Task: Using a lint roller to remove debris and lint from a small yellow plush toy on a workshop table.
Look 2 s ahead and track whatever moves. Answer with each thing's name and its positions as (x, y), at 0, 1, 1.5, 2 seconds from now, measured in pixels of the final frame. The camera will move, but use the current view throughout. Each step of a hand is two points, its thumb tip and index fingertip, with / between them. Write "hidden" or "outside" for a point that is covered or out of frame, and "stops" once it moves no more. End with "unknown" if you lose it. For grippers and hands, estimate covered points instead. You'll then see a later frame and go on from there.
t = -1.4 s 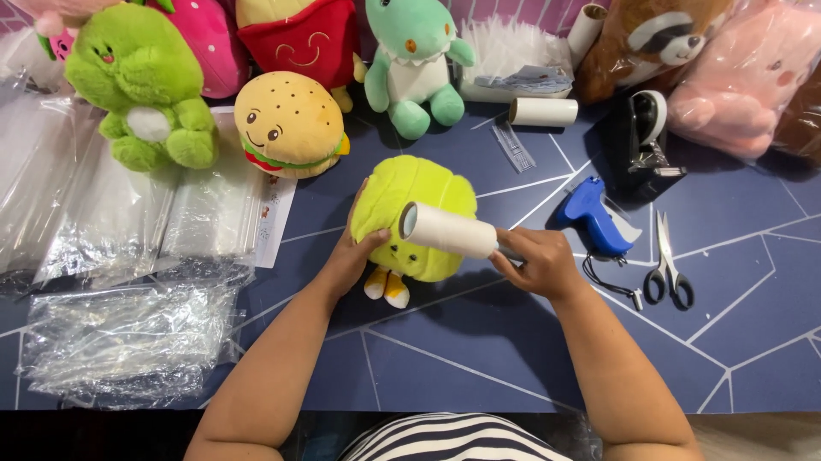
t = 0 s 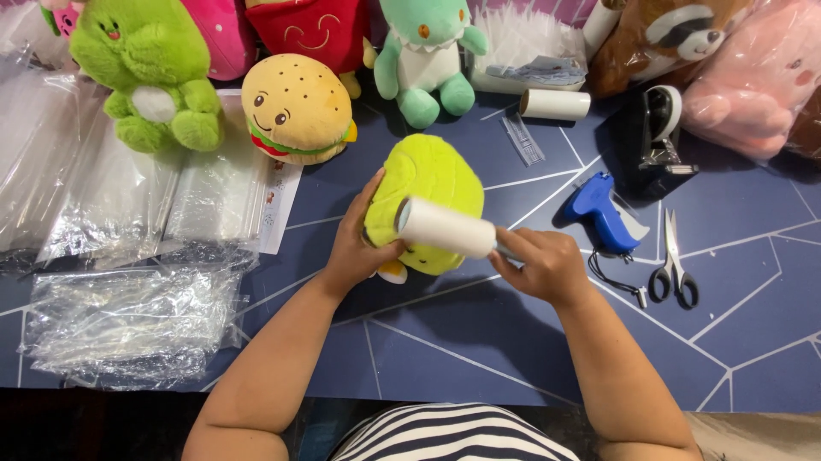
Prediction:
yellow-green plush toy with small feet: (425, 202) (411, 198) (441, 215) (436, 208)
lint roller with light blue handle: (462, 232) (519, 162) (512, 173) (509, 181)
left hand: (412, 242)/(377, 169) (389, 204)/(360, 163) (418, 232)/(388, 186) (414, 226)/(382, 198)
right hand: (489, 245)/(496, 231) (527, 200)/(540, 187) (524, 200)/(529, 187) (459, 248)/(494, 190)

